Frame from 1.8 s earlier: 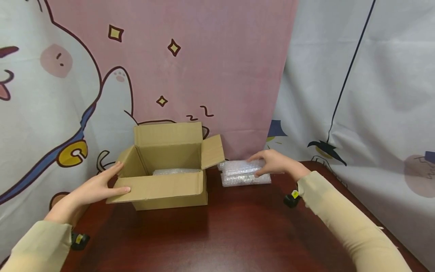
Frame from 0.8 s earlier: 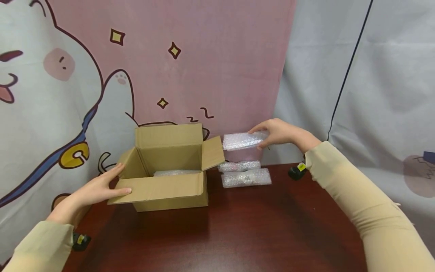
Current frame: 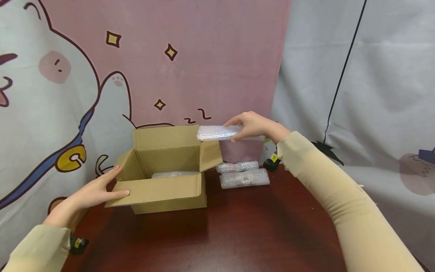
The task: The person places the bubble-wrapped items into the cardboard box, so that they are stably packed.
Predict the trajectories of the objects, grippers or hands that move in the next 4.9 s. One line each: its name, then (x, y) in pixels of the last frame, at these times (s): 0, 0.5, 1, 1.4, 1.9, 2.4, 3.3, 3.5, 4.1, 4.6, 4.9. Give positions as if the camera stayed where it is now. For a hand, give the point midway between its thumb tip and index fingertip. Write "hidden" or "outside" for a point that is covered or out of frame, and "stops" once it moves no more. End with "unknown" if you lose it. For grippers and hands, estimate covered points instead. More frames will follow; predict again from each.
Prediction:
flat white bubble-wrapped packet: (229, 133) (214, 130) (200, 130) (182, 134) (165, 145) (162, 151) (161, 155) (161, 156) (161, 156) (165, 160) (173, 173)
right hand: (233, 134) (217, 131) (203, 131) (187, 135) (170, 146) (166, 152) (166, 156) (165, 157) (166, 157) stops

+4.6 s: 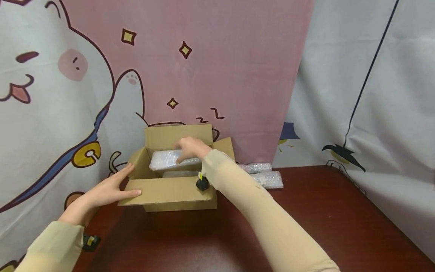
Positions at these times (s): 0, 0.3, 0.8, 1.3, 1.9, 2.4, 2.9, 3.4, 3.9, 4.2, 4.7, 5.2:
flat white bubble-wrapped packet: (176, 159) (184, 173) stops
right hand: (179, 156) (180, 155) (180, 150) (206, 143) (243, 156) (257, 175) (257, 180) (258, 182) (258, 182) (259, 182) (259, 182) (260, 179)

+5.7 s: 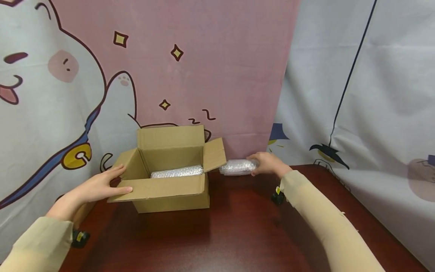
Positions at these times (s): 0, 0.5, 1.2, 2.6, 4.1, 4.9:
long bubble-wrapped roll: (247, 167) (251, 157) (253, 139) (217, 127) (175, 148) (165, 161)
right hand: (254, 167) (256, 159) (259, 139) (221, 127) (180, 148) (170, 161)

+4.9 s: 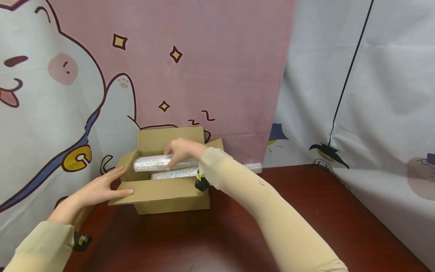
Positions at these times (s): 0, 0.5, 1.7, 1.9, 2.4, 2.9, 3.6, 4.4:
right hand: (170, 162) (171, 168) (172, 171) (174, 167) (190, 151) (224, 138) (250, 160) (247, 170)

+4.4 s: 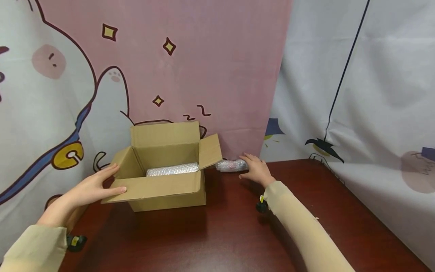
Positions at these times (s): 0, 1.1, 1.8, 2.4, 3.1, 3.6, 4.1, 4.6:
bubble-wrapped item with pink markings: (237, 165) (235, 162) (233, 162) (234, 161) (237, 161) (242, 159) (247, 160) (253, 158)
right hand: (244, 166) (241, 165) (241, 166) (243, 165) (247, 163) (256, 158) (262, 157) (264, 154)

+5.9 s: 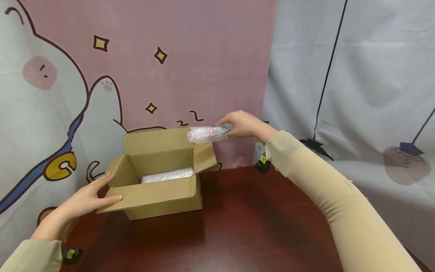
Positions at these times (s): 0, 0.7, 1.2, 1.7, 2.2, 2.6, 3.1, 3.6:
bubble-wrapped item with pink markings: (214, 134) (186, 137) (169, 146) (157, 153) (157, 161) (159, 164) (164, 176) (164, 176)
right hand: (226, 132) (199, 136) (181, 144) (168, 151) (166, 159) (170, 163) (173, 166) unknown

